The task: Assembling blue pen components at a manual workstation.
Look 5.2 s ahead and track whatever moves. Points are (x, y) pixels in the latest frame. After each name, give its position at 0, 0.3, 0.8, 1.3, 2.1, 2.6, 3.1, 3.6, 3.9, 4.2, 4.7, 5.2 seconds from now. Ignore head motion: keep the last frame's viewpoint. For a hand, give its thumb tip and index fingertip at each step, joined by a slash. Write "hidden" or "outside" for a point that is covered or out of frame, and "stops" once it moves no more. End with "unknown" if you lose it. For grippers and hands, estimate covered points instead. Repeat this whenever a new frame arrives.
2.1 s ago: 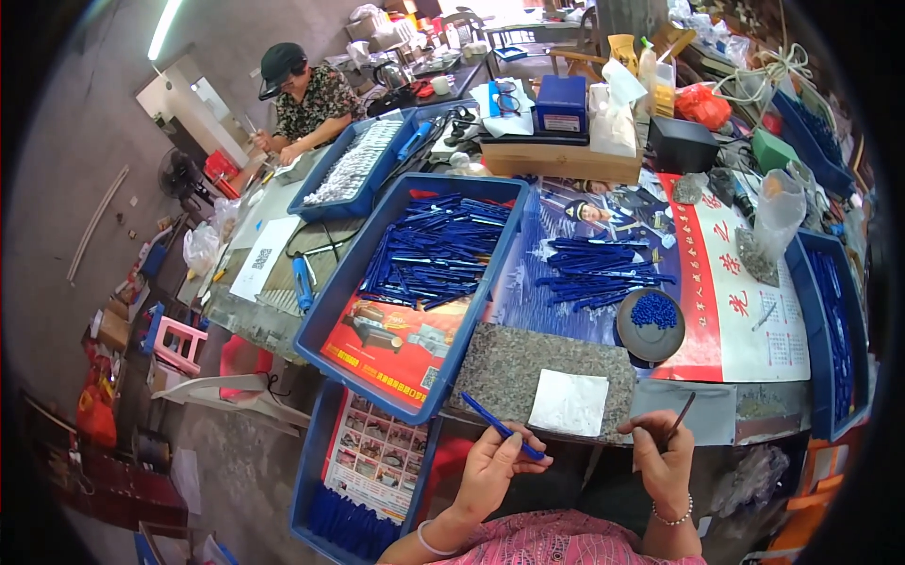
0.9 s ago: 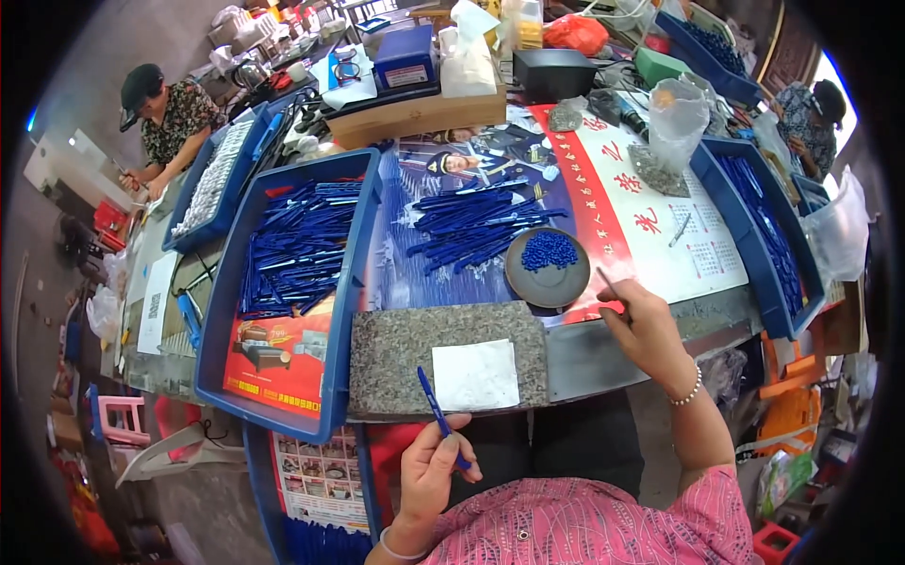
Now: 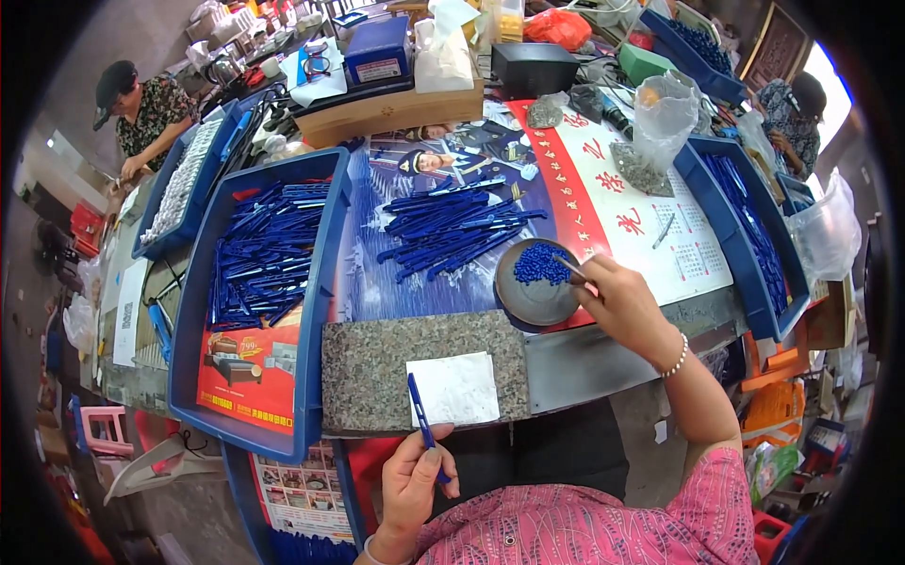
long blue plastic pen piece: (426, 429) (421, 433) (423, 432) (435, 432) (455, 428) (485, 430) (497, 427) (507, 428) (521, 427) (527, 430) stops
metal hand tool with thin shaft: (591, 284) (565, 274) (562, 263) (587, 250) (587, 349) (572, 376) (573, 379) (576, 394) (587, 392) (594, 398) stops
tiny blue plastic insert: hidden hidden hidden hidden (555, 389) (560, 393) (565, 396) (576, 409) (588, 412) (593, 415) (592, 421) (591, 427)
left hand: (433, 450)/(446, 430) (429, 456)/(439, 434) (431, 454)/(442, 435) (440, 455)/(452, 435) (455, 452)/(471, 438) (480, 457)/(488, 438) (492, 460)/(500, 431) (503, 460)/(508, 435) (516, 460)/(522, 434) (523, 461)/(526, 436) stops
right hand: (581, 294)/(583, 285) (562, 288)/(564, 278) (567, 282)/(568, 273) (568, 280)/(568, 275) (561, 387)/(555, 377) (571, 386)/(561, 386) (574, 389)/(565, 389) (584, 401)/(574, 397) (596, 404)/(593, 405) (600, 408)/(595, 408) (601, 413)/(591, 410) (601, 420)/(588, 414)

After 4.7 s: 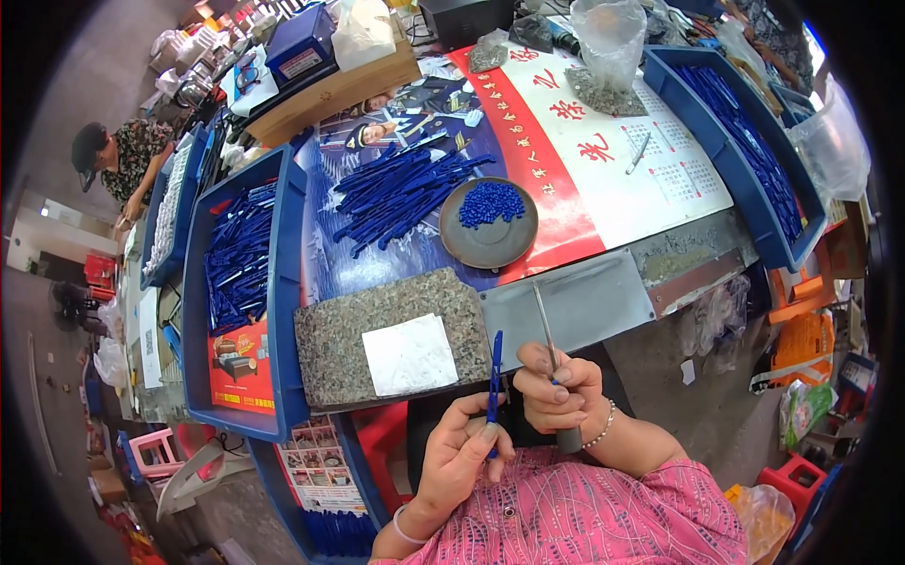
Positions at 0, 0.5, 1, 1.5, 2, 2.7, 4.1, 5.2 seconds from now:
long blue plastic pen piece: (493, 393) (495, 389) (493, 382) (491, 374) (488, 375) (485, 378) (499, 382) (508, 395)
metal hand tool with thin shaft: (552, 356) (551, 359) (552, 361) (550, 373) (524, 416) (523, 408) (513, 419) (530, 369)
tiny blue plastic insert: (554, 381) (553, 388) (565, 401) (502, 405) hidden hidden hidden hidden
right hand: (565, 372)/(552, 368) (563, 381)/(548, 374) (576, 394)/(547, 374) (507, 408)/(511, 382) (496, 419)/(489, 391) (494, 418)/(487, 393) (493, 429)/(498, 422) (496, 401)/(497, 394)

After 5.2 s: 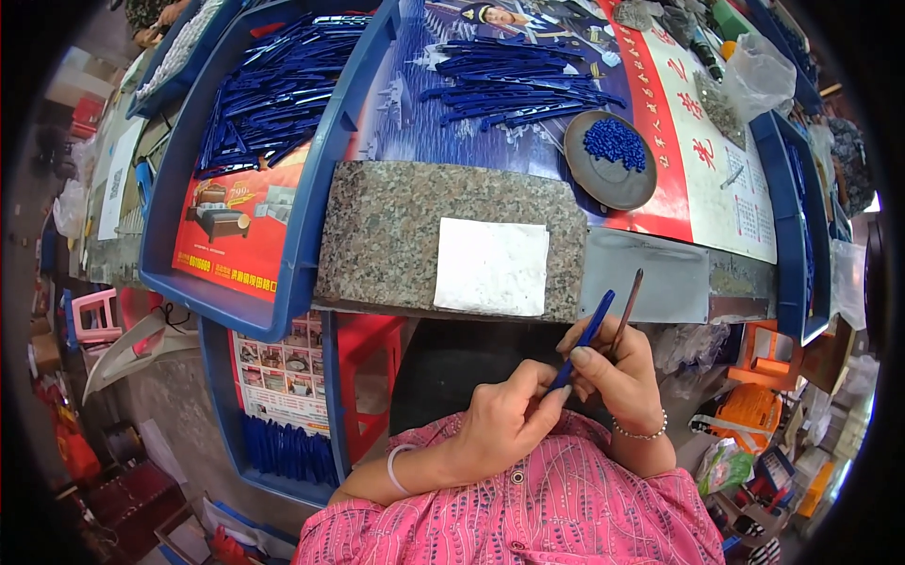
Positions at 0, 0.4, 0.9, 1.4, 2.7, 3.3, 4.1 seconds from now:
long blue plastic pen piece: (580, 347) (567, 337) (525, 328) (528, 327) (493, 267) (504, 272) (547, 355)
metal hand tool with thin shaft: (621, 328) (605, 328) (578, 327) (566, 337) (597, 326) (619, 327) (592, 315)
left hand: (557, 392)/(553, 377) (541, 378)/(538, 372) (502, 362)/(525, 374) (502, 365)/(524, 368) (500, 331)/(518, 334) (502, 342)/(517, 347) (516, 382)/(541, 391)
right hand: (576, 351)/(569, 343) (554, 346)/(554, 335) (537, 357)/(523, 335) (530, 380)/(518, 353) (560, 324)/(541, 308) (590, 309)/(565, 305) (553, 343)/(541, 346)

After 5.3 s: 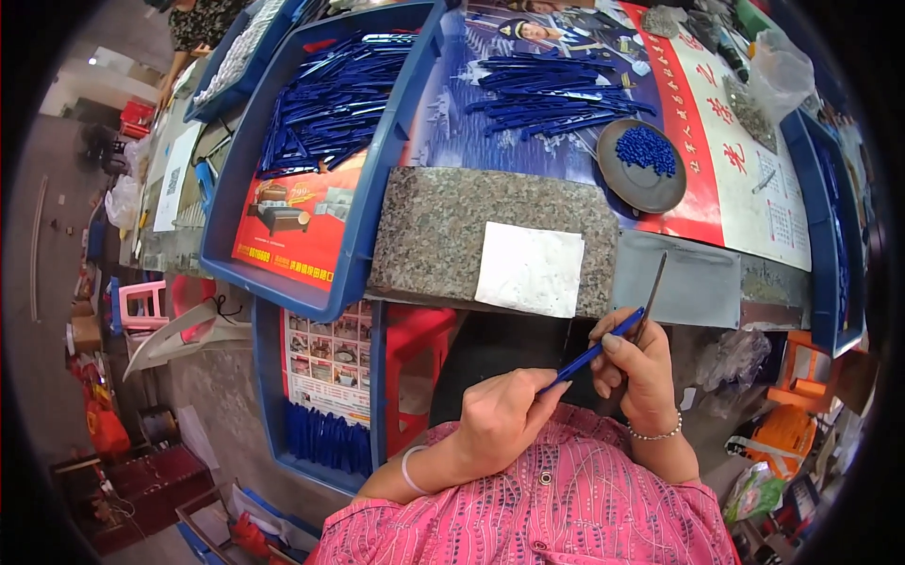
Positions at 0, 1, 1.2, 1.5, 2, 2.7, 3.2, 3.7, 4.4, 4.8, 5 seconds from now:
long blue plastic pen piece: (591, 353) (624, 292) (633, 298) (599, 307) (582, 315) (593, 325) (570, 324) (588, 304) hidden hidden hidden
metal hand tool with thin shaft: (642, 325) (685, 282) (698, 291) (666, 279) (643, 280) (647, 294) (631, 293) (653, 278) (537, 354) (530, 363) (528, 363)
left hand: (557, 388)/(549, 373) (562, 326)/(554, 317) (579, 327)/(575, 312) (545, 326)/(565, 345) (528, 335)/(556, 350) (561, 378)/(546, 361) (536, 370)/(513, 338) (546, 351)/(540, 309) (286, 432)/(284, 431) stops
right hand: (608, 337)/(600, 331) (651, 280)/(633, 272) (655, 288)/(646, 280) (617, 290)/(613, 284) (596, 293)/(591, 289) (614, 299)/(604, 295) (599, 291)/(586, 292) (616, 279)/(603, 279) (497, 373)/(497, 367) (493, 386)/(493, 379) (493, 385)/(494, 380)

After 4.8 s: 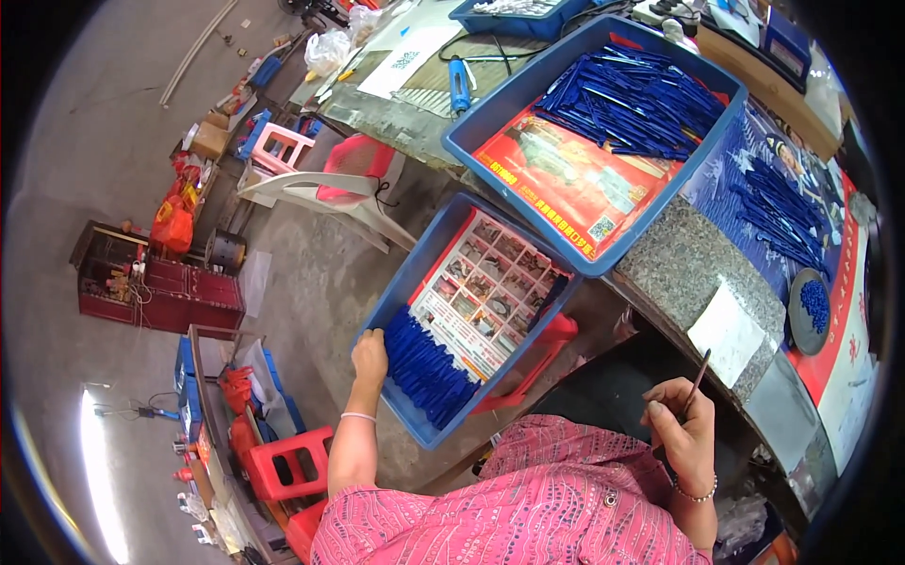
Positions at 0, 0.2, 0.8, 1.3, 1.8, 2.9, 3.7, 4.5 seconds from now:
metal hand tool with thin shaft: (689, 403) (685, 403) (682, 410) (659, 393) (676, 415) (672, 417) (782, 427) (826, 329)
long blue plastic pen piece: hidden hidden hidden hidden hidden hidden (729, 435) (700, 399)
left hand: (379, 339)/(380, 336) (376, 336)/(378, 331) (401, 323)/(410, 314) (409, 247)/(422, 224) (796, 217)/(801, 217) (760, 241)/(770, 239) (703, 442)/(715, 437) (684, 426)/(700, 415)
right hand: (654, 405)/(653, 400) (652, 404)/(650, 402) (654, 412)/(652, 408) (641, 413)/(640, 402) (662, 426)/(662, 412) (661, 428)/(657, 418) (761, 424)/(759, 411) (820, 345)/(823, 344)

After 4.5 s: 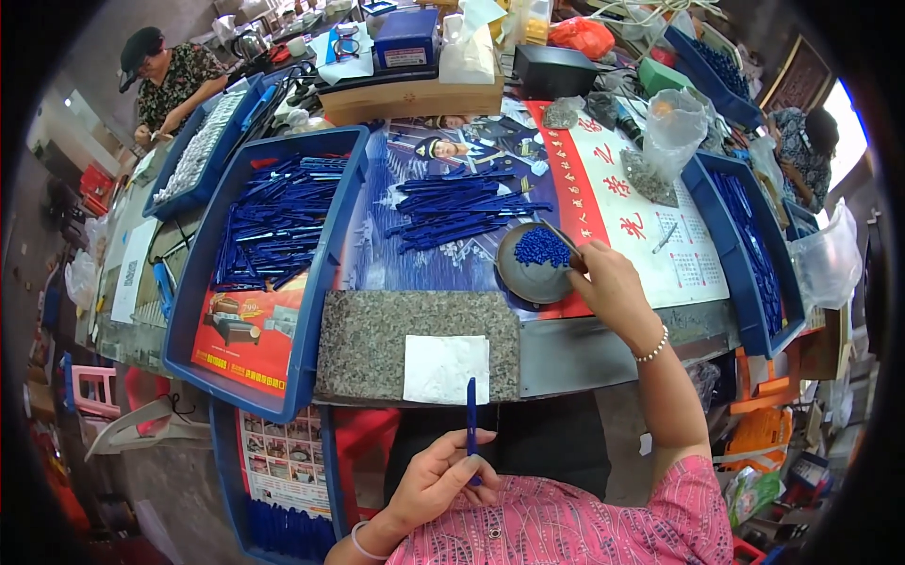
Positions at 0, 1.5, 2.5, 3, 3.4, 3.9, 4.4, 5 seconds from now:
metal hand tool with thin shaft: (577, 253) (591, 321) (594, 357) (589, 360) (588, 361) (586, 362) (586, 365) (588, 380)
long blue plastic pen piece: (471, 429) (487, 409) (501, 414) (504, 416) (503, 414) (502, 413) (503, 412) (496, 402)
tiny blue plastic insert: hidden (577, 336) (584, 372) (582, 372) (577, 379) (580, 385) (583, 388) (535, 406)
left hand: (472, 461)/(486, 437) (490, 446)/(497, 416) (500, 448)/(502, 428) (502, 449)/(504, 429) (500, 447)/(503, 427) (498, 446)/(501, 422) (499, 444)/(503, 421) (494, 440)/(497, 416)
right hand: (580, 271)/(584, 267) (587, 331)/(577, 327) (592, 371)/(584, 363) (590, 365)/(579, 368) (586, 373)/(577, 373) (588, 381)/(583, 378) (594, 384)/(581, 372) (541, 407)/(543, 392)

